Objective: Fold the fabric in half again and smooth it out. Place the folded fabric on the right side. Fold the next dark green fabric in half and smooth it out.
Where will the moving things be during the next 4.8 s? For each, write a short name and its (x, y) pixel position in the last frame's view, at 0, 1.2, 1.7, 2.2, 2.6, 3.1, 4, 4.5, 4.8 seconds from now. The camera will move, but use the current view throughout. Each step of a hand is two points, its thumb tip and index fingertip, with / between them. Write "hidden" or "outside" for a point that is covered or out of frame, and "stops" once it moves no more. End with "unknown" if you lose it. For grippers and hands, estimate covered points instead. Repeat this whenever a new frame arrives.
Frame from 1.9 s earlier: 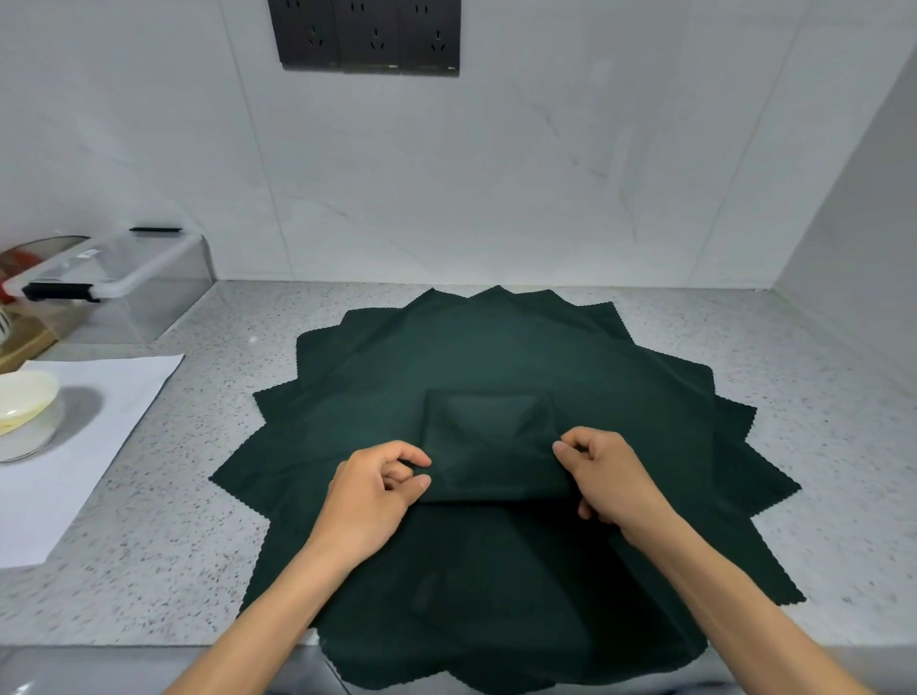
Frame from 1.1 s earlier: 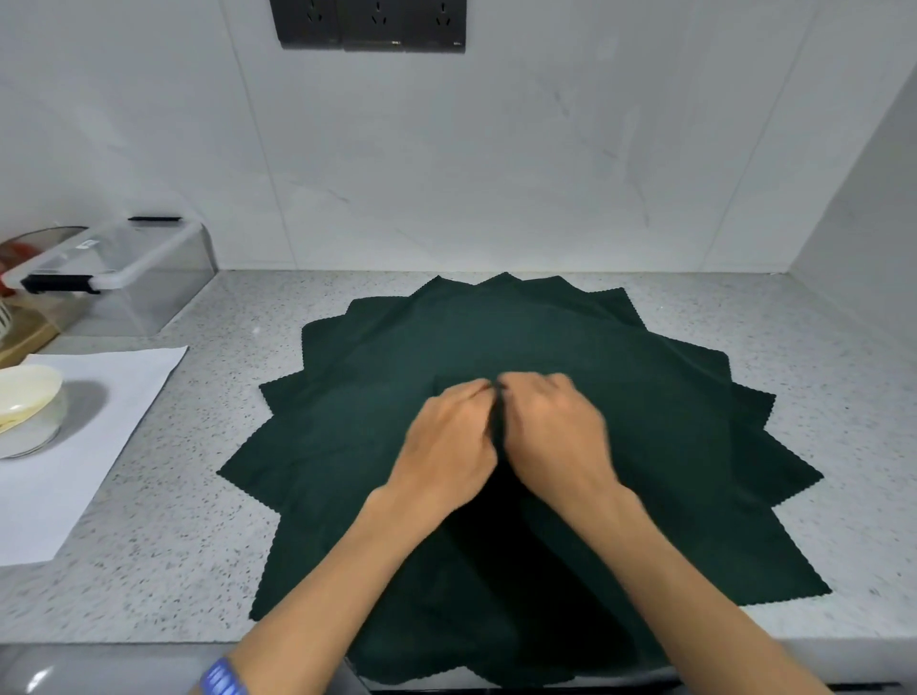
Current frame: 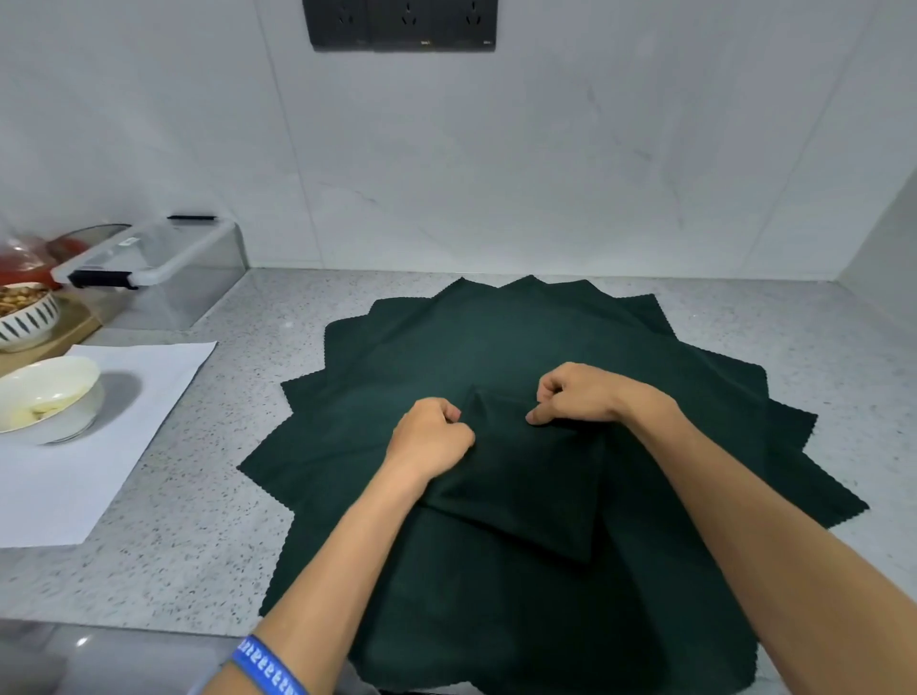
dark green fabric: (519, 469) outside outside outside stops
dark green fabric: (523, 367) (523, 367) (523, 367) (523, 367) (523, 367) (516, 449) (549, 466) (545, 432) (549, 432)
left hand: (466, 436)/(463, 430) outside/(872, 410) outside/(902, 430) (591, 481)/(599, 468) (436, 627)/(469, 539) (409, 516)/(446, 514) (323, 579)/(322, 549) (347, 453)/(343, 417) (344, 482)/(358, 461)
right hand: (523, 417)/(544, 409) outside outside (677, 528)/(658, 516) (500, 619)/(506, 579) (467, 639)/(505, 570) (817, 558)/(808, 569) (773, 471)/(777, 455) (783, 473)/(787, 457)

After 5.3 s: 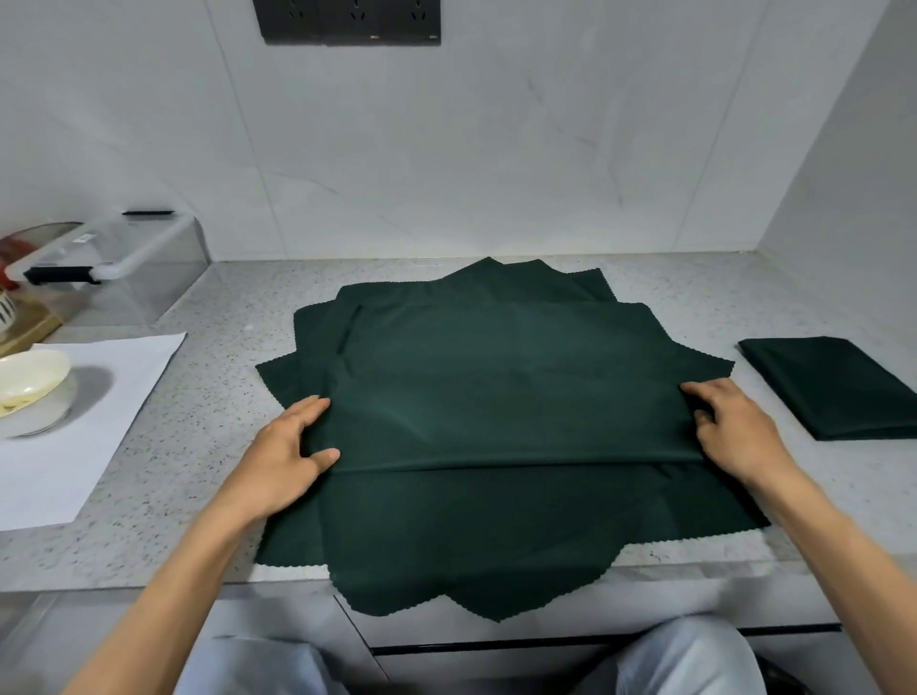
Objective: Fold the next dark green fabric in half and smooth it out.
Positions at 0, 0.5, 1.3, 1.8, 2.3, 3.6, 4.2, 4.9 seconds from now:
dark green fabric: (509, 381) (504, 383) (506, 384) (508, 390) (508, 390) (497, 400) (491, 356) (483, 364)
left hand: (333, 454)/(324, 399) (319, 442)/(326, 413) (351, 442)/(355, 425) (357, 474)/(329, 429) (476, 454)/(464, 408) (277, 489)/(301, 472) (321, 325)/(311, 345) (315, 380)/(317, 376)
right hand: (703, 415)/(686, 387) (706, 413)/(693, 394) (686, 410)/(693, 396) (478, 497)/(485, 453) (610, 466)/(620, 438) (732, 469)/(693, 450) (662, 306)/(655, 311) (643, 344)/(648, 327)

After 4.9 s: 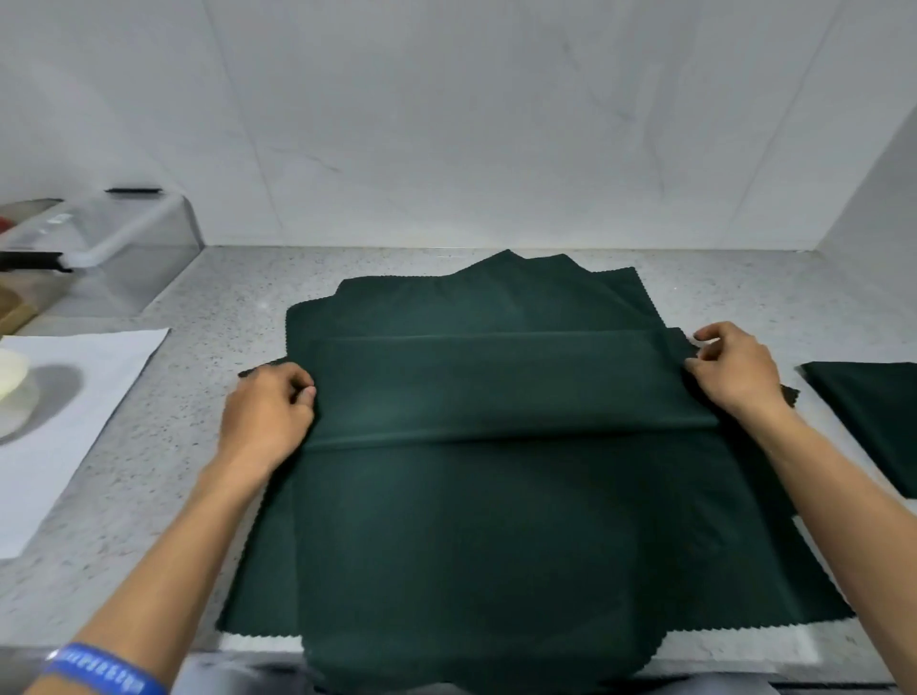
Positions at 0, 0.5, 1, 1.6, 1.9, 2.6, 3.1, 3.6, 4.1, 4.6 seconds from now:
dark green fabric: (502, 385) (504, 398) (504, 398) (504, 398) (504, 398) (514, 379) (610, 216) (514, 251) (522, 410) (525, 440)
left hand: (307, 393)/(310, 388) (376, 423)/(384, 403) (334, 449)/(302, 415) (454, 443)/(430, 395) (443, 489)/(441, 479) (381, 349)/(380, 342) (595, 179)/(625, 186) (477, 300)/(511, 285) (416, 537)/(520, 513) (442, 573)/(548, 535)
right hand: (690, 363)/(697, 343) (433, 450)/(435, 402) (435, 469)/(430, 408) (703, 438)/(717, 398) (633, 421)/(632, 375) (509, 400)/(501, 383) (587, 262)/(512, 266) (549, 135)/(523, 127) (570, 356)/(573, 334) (616, 447)/(577, 425)

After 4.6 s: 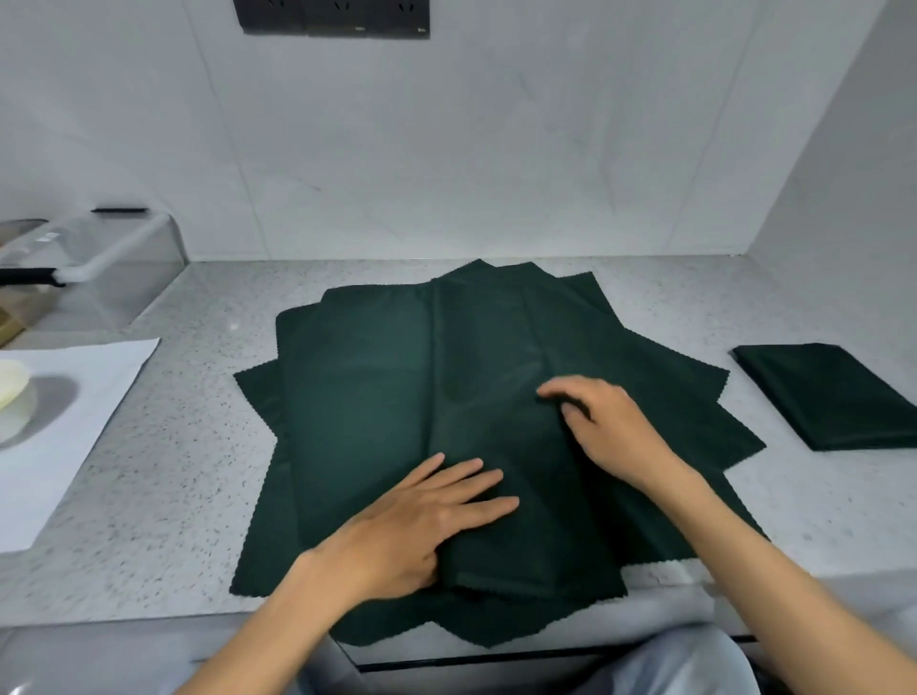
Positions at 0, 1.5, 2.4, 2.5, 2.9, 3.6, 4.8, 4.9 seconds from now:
dark green fabric: (497, 416) (499, 421) (491, 401) (491, 402) (493, 401) (493, 401) (493, 435) (493, 428)
left hand: (430, 538)/(520, 495) (455, 437)/(465, 447) (445, 426)/(443, 398) (450, 437)/(438, 407) (445, 445)/(426, 432) (422, 442)/(449, 400) (450, 427)/(447, 435) (447, 419)/(445, 424)
right hand: (576, 422)/(543, 404) (552, 431)/(554, 448) (546, 391)/(570, 409) (544, 396)/(574, 400) (545, 412)/(550, 394) (575, 444)/(543, 403) (524, 425)/(533, 430) (523, 418)/(530, 423)

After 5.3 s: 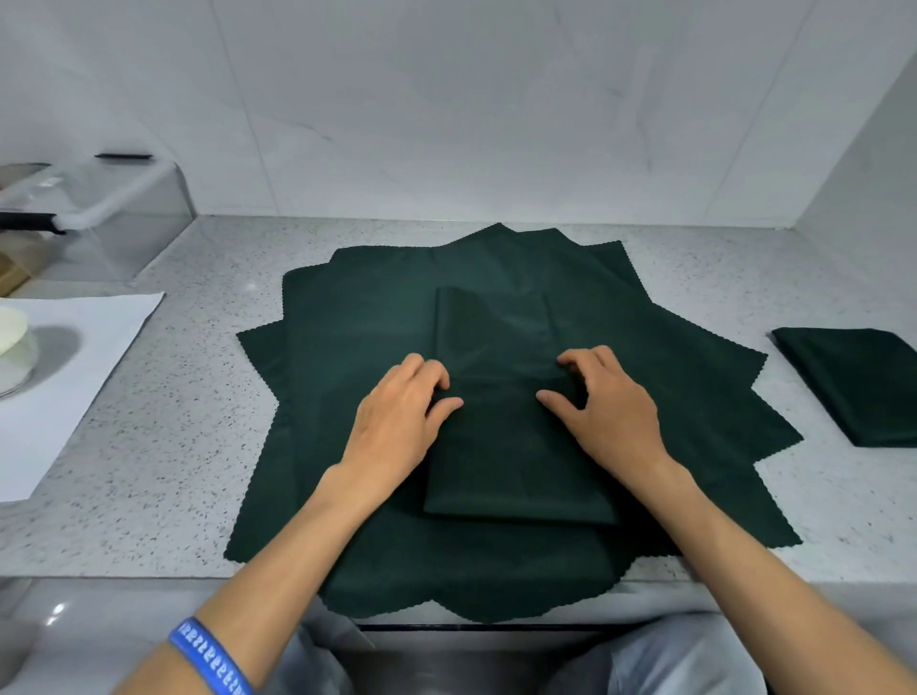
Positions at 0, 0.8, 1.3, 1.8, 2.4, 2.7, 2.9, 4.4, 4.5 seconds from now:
dark green fabric: (504, 401) (500, 408) (500, 408) (508, 456) (512, 445) (502, 376) (495, 380) (508, 387) (508, 387)
left hand: (460, 400)/(441, 389) (487, 473)/(451, 397) (447, 522)/(471, 450) (428, 573)/(482, 501) (416, 448)/(467, 433) (433, 369)/(433, 398) (432, 387)/(426, 393) (491, 377)/(488, 341) (500, 380)/(491, 339)
right hand: (543, 389)/(560, 366) (544, 469)/(551, 396) (589, 522)/(565, 441) (619, 556)/(580, 492) (586, 453)/(564, 435) (571, 385)/(569, 398) (560, 390)/(565, 400) (530, 351)/(531, 338) (509, 363)/(515, 339)

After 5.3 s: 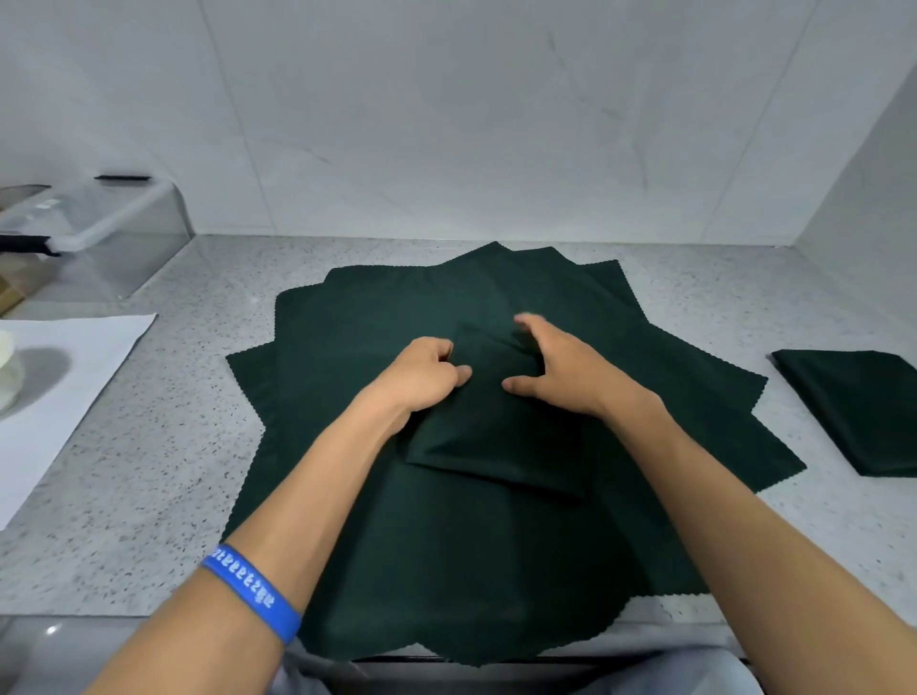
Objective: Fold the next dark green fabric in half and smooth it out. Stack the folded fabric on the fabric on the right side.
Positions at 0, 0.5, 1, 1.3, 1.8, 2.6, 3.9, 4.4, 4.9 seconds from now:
dark green fabric: (504, 417) (540, 406) (793, 424) outside outside (902, 404) stops
dark green fabric: (458, 494) (458, 494) (458, 494) (458, 494) (458, 494) (458, 494) (458, 439) (484, 457) (462, 432)
left hand: (473, 371)/(474, 371) (428, 336)/(452, 339) (720, 434)/(723, 386) (859, 388)/(836, 334) (860, 417)/(821, 365) (501, 468)/(517, 451) (305, 512)/(347, 501) (344, 545)/(401, 551) (247, 421)/(229, 472)
right hand: (502, 381)/(511, 323) (573, 362)/(552, 362) (855, 415)/(830, 383) outside outside (551, 509)/(536, 482) (590, 498)/(557, 484) (649, 539)/(599, 495) (641, 418)/(626, 398)

